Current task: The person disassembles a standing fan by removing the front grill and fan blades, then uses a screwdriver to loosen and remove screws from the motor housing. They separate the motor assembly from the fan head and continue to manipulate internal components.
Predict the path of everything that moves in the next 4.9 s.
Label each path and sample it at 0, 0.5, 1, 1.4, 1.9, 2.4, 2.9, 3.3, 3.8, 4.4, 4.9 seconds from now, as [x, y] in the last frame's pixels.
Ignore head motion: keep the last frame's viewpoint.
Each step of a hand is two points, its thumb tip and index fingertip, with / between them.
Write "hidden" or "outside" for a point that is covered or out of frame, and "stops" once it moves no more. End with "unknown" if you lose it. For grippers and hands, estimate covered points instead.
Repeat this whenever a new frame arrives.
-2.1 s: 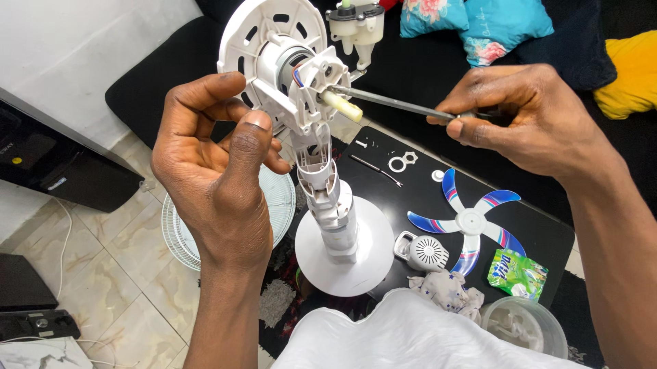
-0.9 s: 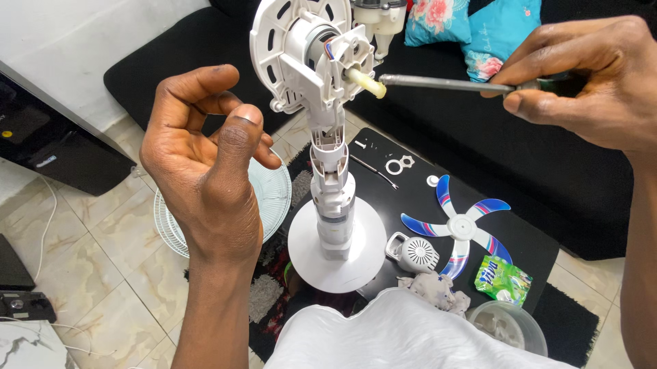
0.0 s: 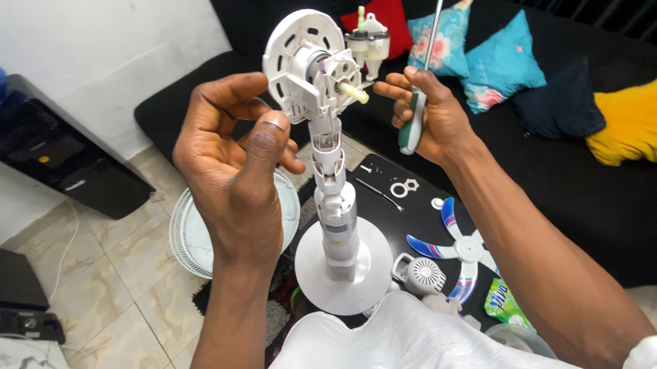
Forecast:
green and grey handled screwdriver: [423, 80] [435, 78] [430, 87] [468, 133] [463, 175] [459, 180] [418, 234] [404, 222] [403, 196] [390, 184] [391, 183]
black and white oscillation gearbox: [368, 45] [372, 45] [391, 54] [429, 90] [400, 135] [400, 136] [403, 132] [394, 129] [398, 123] [403, 119] [403, 119]
left hand: [280, 119]/[269, 89] [324, 148]/[314, 113] [382, 181]/[375, 153] [399, 192]/[392, 168] [390, 177]/[360, 152] [387, 166]/[370, 162] [390, 159]/[377, 162] [381, 159]/[368, 157] [386, 152]/[373, 153] [396, 152]/[382, 151] [396, 150]/[384, 152]
right hand: [416, 74]/[393, 81] [433, 63]/[406, 66] [423, 73]/[405, 71] [446, 130]/[442, 115] [420, 191]/[419, 164] [421, 215]/[412, 187] [426, 243]/[399, 264] [413, 229]/[388, 249] [405, 208]/[376, 221] [390, 194]/[365, 201] [383, 198]/[374, 195]

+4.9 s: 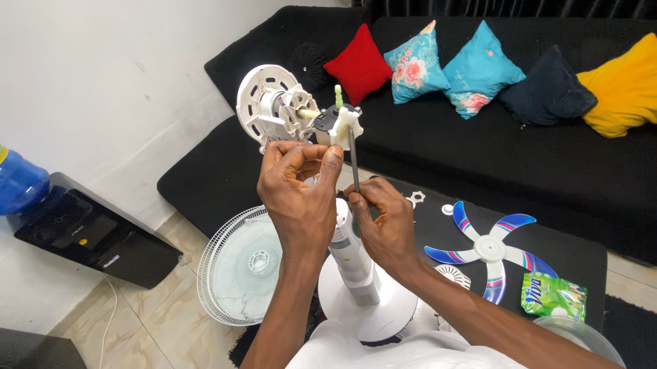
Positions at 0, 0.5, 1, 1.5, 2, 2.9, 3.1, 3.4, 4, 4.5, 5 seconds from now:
green and grey handled screwdriver: [356, 182] [385, 188] [399, 206] [388, 203] [409, 214] [398, 229] [400, 229] [393, 222] [392, 216] [384, 216] [394, 225]
right hand: [350, 195]/[346, 196] [388, 205]/[384, 199] [403, 219]/[395, 225] [391, 214]/[382, 218] [413, 226]/[406, 234] [394, 222]/[378, 243] [396, 224]/[381, 243] [391, 221]/[377, 240] [396, 221]/[382, 237] [386, 218]/[369, 231] [401, 216]/[377, 236]

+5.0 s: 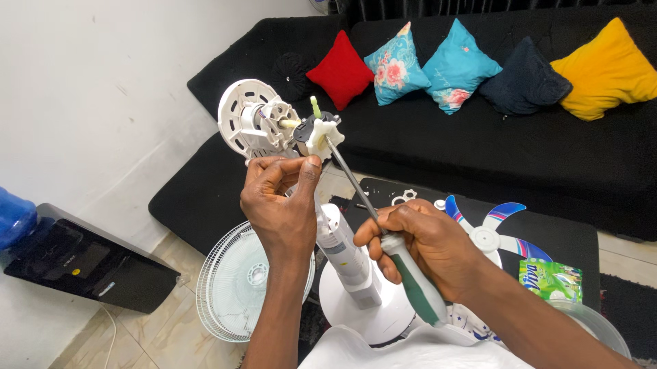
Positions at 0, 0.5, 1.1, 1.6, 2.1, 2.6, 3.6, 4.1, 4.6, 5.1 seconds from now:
green and grey handled screwdriver: [380, 225] [382, 229] [395, 202] [405, 181] [389, 166] [394, 158] [410, 165] [399, 135] [378, 124] [379, 98]
black and white oscillation gearbox: [318, 135] [320, 134] [317, 137] [313, 138] [312, 140] [313, 142] [313, 143] [309, 145] [313, 136] [332, 113]
left hand: [317, 159]/[315, 162] [323, 158]/[320, 160] [312, 161]/[310, 162] [309, 161]/[306, 163] [305, 163]/[303, 165] [305, 162]/[303, 165] [303, 165]/[302, 168] [300, 170]/[295, 167] [323, 167]/[317, 160] [347, 149]/[339, 130]
right hand: [386, 216]/[364, 238] [388, 219]/[367, 240] [395, 200]/[382, 220] [402, 181]/[389, 194] [390, 174]/[379, 167] [400, 172]/[390, 155] [419, 174]/[396, 162] [358, 151]/[353, 135] [344, 119]/[331, 116] [350, 94]/[337, 94]

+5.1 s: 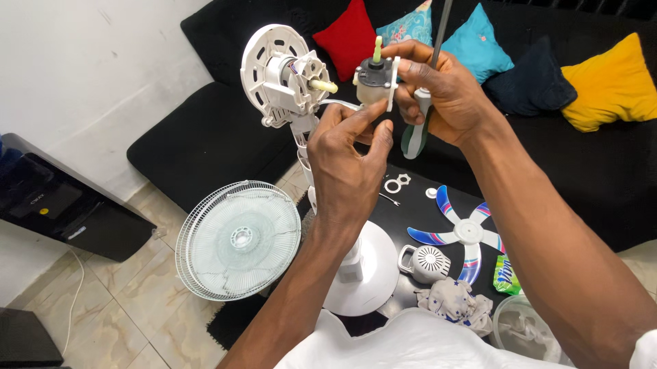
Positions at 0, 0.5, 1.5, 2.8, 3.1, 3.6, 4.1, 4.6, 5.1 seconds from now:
green and grey handled screwdriver: [431, 74] [433, 44] [434, 32] [413, 67] [404, 82] [399, 88] [391, 87] [373, 97] [342, 112]
black and white oscillation gearbox: [377, 82] [378, 64] [373, 61] [359, 83] [351, 86] [348, 86] [342, 81] [329, 85] [314, 89]
left hand: [390, 126]/[383, 103] [369, 106]/[372, 99] [362, 89]/[375, 83] [337, 106]/[368, 100] [324, 145]/[316, 137] [302, 117]/[271, 77] [283, 105]/[275, 67] [273, 99]/[271, 67] [264, 101]/[267, 70]
right hand: [401, 64]/[383, 60] [404, 45]/[393, 46] [390, 47]/[399, 47] [361, 110]/[354, 61] [345, 116]/[350, 69] [339, 114]/[350, 69] [336, 103]/[346, 62] [315, 106]/[343, 69] [294, 109]/[330, 77]

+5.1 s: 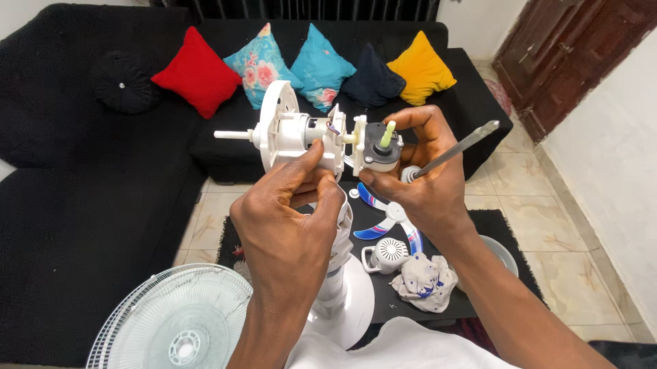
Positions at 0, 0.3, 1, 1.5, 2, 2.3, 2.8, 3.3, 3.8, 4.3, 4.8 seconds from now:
green and grey handled screwdriver: [436, 162] [424, 169] [425, 161] [445, 156] [441, 122] [429, 112] [429, 114] [437, 129] [441, 143] [447, 158] [459, 147]
black and white oscillation gearbox: [377, 147] [370, 148] [367, 142] [365, 149] [356, 146] [356, 144] [356, 148] [360, 161] [357, 167] [361, 171] [367, 166]
white fan motor head: [300, 133] [300, 134] [297, 132] [297, 129] [299, 124] [299, 125] [311, 129] [326, 125] [328, 123] [341, 121] [351, 123]
left hand: [330, 180]/[320, 144] [322, 184]/[313, 143] [328, 184]/[316, 148] [395, 176]/[333, 116] [406, 153]/[349, 117] [409, 148]/[351, 114] [419, 158]/[331, 136] [434, 174]/[349, 138] [411, 186]/[346, 142] [405, 193]/[349, 142] [430, 194]/[366, 144]
right hand: [359, 176]/[391, 129] [347, 174]/[382, 132] [349, 173]/[374, 126] [386, 182]/[372, 122] [407, 164]/[361, 112] [422, 155]/[354, 115] [417, 164]/[357, 116] [419, 188]/[373, 129] [401, 196]/[379, 130] [394, 206]/[388, 135] [414, 206]/[393, 129]

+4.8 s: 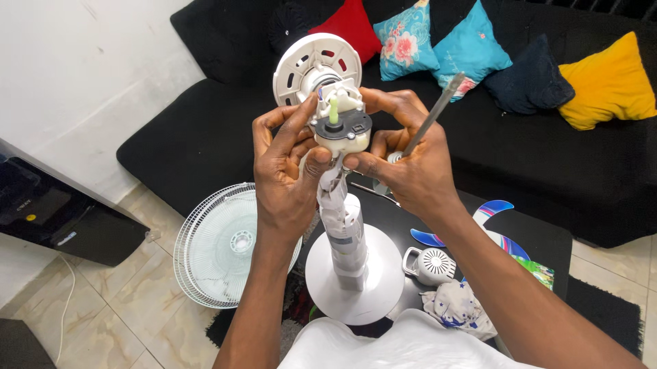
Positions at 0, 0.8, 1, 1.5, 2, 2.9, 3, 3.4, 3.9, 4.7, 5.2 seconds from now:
green and grey handled screwdriver: [418, 136] [425, 125] [421, 126] [424, 121] [418, 116] [432, 123] [441, 134] [488, 220] [477, 308] [466, 340] [434, 321]
left hand: [327, 153]/[318, 100] [341, 142]/[323, 104] [340, 142]/[323, 102] [341, 135]/[324, 97] [338, 132]/[321, 97] [336, 141]/[308, 107] [325, 151]/[296, 123] [334, 216]/[330, 214] [408, 287]/[402, 285] [423, 316]/[418, 309] [414, 314]/[413, 303]
right hand: [341, 170]/[356, 96] [368, 136]/[366, 96] [366, 131]/[366, 93] [368, 123]/[362, 91] [365, 118]/[359, 90] [378, 136]/[378, 94] [388, 144]/[393, 108] [445, 223]/[456, 207] [458, 316]/[467, 303] [462, 356]/[459, 341] [434, 335]/[438, 322]

